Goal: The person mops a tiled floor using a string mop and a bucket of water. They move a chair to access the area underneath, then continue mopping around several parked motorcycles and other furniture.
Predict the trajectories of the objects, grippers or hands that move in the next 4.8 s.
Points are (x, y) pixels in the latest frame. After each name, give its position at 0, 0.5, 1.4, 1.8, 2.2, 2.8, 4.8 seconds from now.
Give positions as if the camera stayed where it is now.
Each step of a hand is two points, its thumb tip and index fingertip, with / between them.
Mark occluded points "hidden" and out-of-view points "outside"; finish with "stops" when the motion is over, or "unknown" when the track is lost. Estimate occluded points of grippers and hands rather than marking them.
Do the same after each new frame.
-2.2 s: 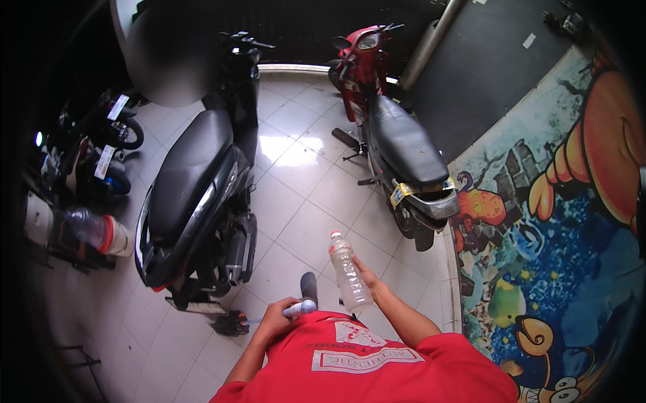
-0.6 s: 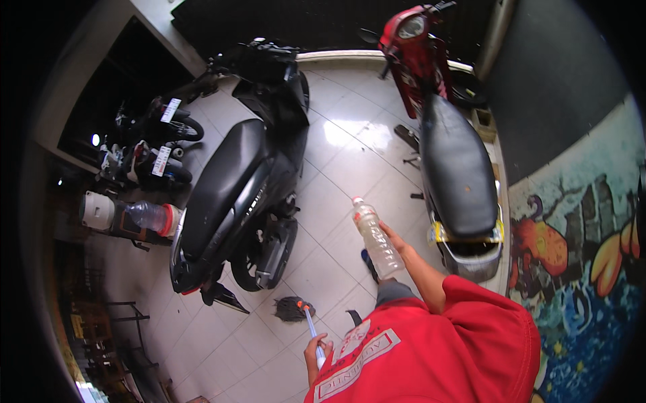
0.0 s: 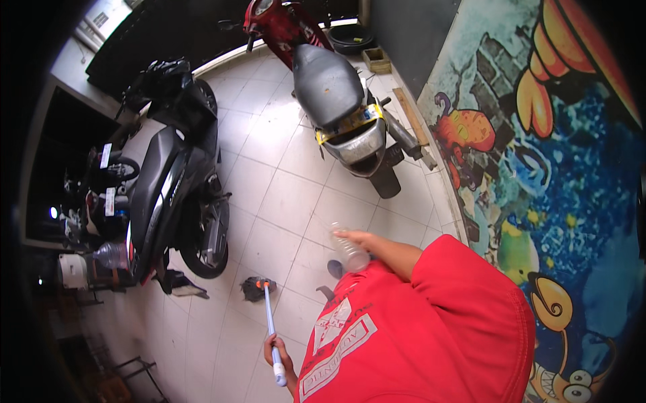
string mop with blue handle: (270, 314) (340, 337) outside outside outside outside outside
clear plastic bottle with red cap: (348, 249) (458, 241) (478, 281) (442, 371) (403, 402) outside outside
left hand: (279, 337)/(276, 333) (353, 355)/(349, 352) outside outside outside outside outside
right hand: (328, 230)/(330, 240) (448, 234)/(448, 234) (471, 291)/(472, 271) (436, 379)/(430, 368) outside/(395, 402) outside outside

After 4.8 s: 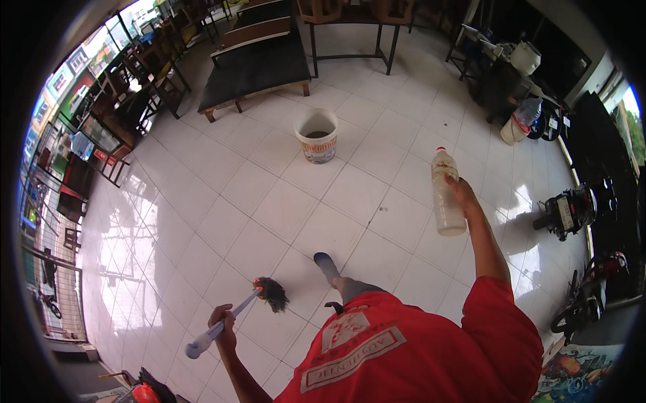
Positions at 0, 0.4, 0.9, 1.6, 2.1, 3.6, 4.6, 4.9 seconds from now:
string mop with blue handle: (242, 305) (230, 246) (207, 192) (211, 94) (241, 90) (238, 171) (219, 240) (190, 248)
clear plastic bottle with red cap: (447, 192) (385, 124) (369, 101) (368, 73) (397, 94) (132, 316) (155, 362) (163, 381)
left hand: (230, 316)/(232, 311) (233, 257)/(234, 255) (202, 175)/(204, 175) (199, 85)/(202, 85) (238, 90)/(241, 89) (229, 183)/(231, 181) (223, 270)/(229, 266) (184, 266)/(187, 266)
right hand: (445, 174)/(441, 181) (396, 107)/(380, 116) (360, 94)/(377, 95) (364, 79)/(377, 69) (383, 98)/(405, 96) (130, 329)/(139, 324) (161, 376)/(164, 367) (166, 394)/(172, 384)

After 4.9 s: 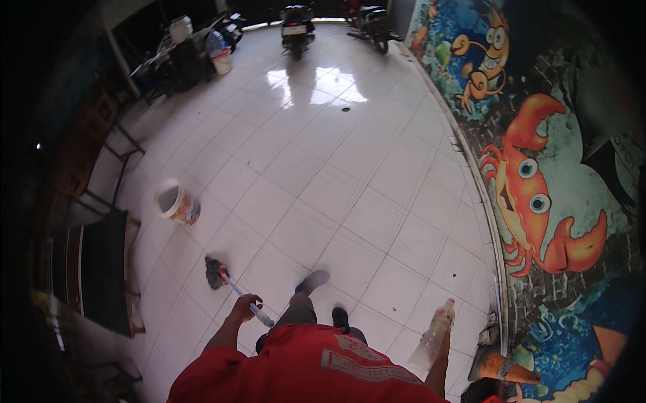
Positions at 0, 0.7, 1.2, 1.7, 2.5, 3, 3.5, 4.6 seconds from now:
string mop with blue handle: (237, 290) outside outside outside outside outside outside outside
clear plastic bottle with red cap: (434, 338) (319, 359) (243, 320) (188, 389) outside (137, 402) outside hidden
left hand: (260, 307)/(260, 302) outside outside outside outside outside outside outside
right hand: (452, 327)/(433, 326) (303, 353)/(311, 354) (220, 313)/(233, 304) (175, 391)/(185, 387) (150, 402)/(159, 401) (128, 402)/(137, 400) outside unknown

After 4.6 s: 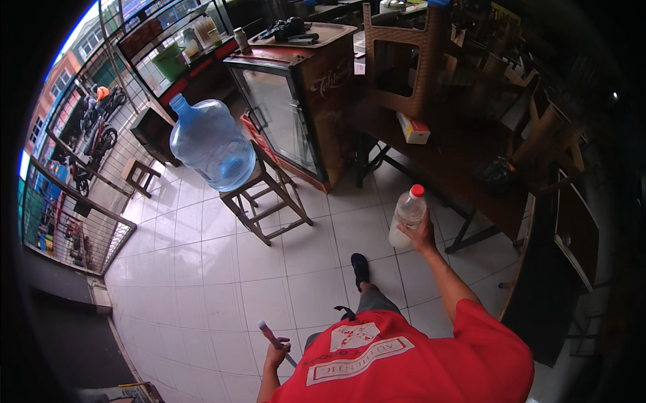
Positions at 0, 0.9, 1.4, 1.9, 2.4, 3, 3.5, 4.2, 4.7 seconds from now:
string mop with blue handle: (281, 349) (274, 255) (305, 258) (373, 363) outside outside outside outside hidden
clear plastic bottle with red cap: (407, 218) (377, 109) (377, 109) (377, 109) hidden hidden hidden hidden hidden
left hand: (289, 345)/(288, 341) (264, 276)/(262, 270) (315, 267)/(318, 263) (363, 346)/(363, 341) outside outside outside outside outside
right hand: (398, 229)/(417, 209) (375, 138)/(390, 130) (399, 342)/(407, 342) outside/(396, 391) unknown

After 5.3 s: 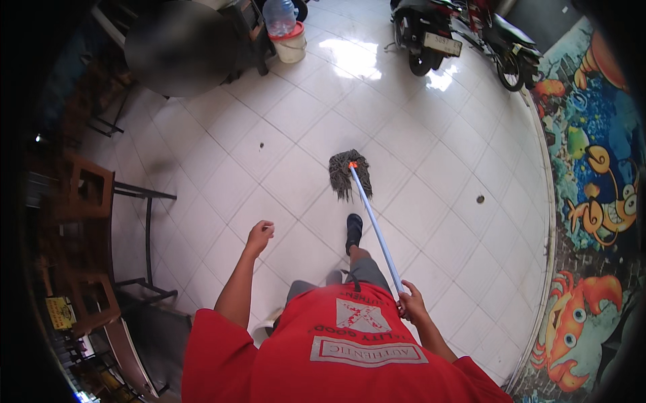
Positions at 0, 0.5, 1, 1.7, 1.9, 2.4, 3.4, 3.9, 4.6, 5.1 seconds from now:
string mop with blue handle: (376, 226) (355, 84) (365, 79) (342, 20) (354, 29) outside outside outside outside outside
left hand: (273, 228)/(273, 225) (272, 223)/(272, 226) (261, 105)/(262, 106) (286, 47)/(285, 51) (283, 45)/(283, 47) (294, 10)/(293, 13) outside outside outside outside
right hand: (400, 293)/(402, 282) (373, 112)/(374, 112) (402, 112)/(403, 113) (364, 34)/(364, 37) (387, 39)/(388, 44) (349, 4)/(350, 7) outside outside outside outside

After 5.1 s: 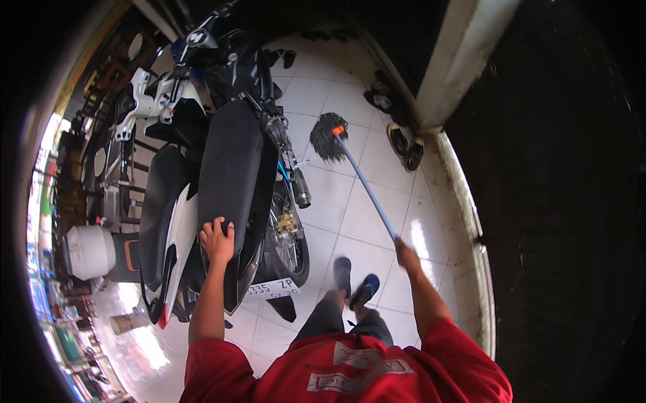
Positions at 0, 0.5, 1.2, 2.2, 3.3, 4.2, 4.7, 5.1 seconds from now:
string mop with blue handle: (366, 186) (391, 233) (326, 98) (351, 87) (356, 128) (361, 98) (304, 84) (322, 91)
black sandal with white-striped strap: (289, 58) (289, 58) (289, 58) (289, 58) (289, 58) (289, 58) (284, 30) (281, 32)
left hand: (232, 225)/(223, 219) (236, 233)/(225, 224) (245, 159)/(237, 153) (257, 147)/(241, 147) (254, 156)/(237, 157) (259, 144)/(243, 145) stops
right hand: (399, 246)/(398, 237) (442, 314)/(441, 307) (370, 133)/(370, 131) (390, 125)/(394, 128) (353, 182)/(350, 191) (394, 142)/(395, 132) (336, 109)/(336, 103) (369, 118)/(366, 109)

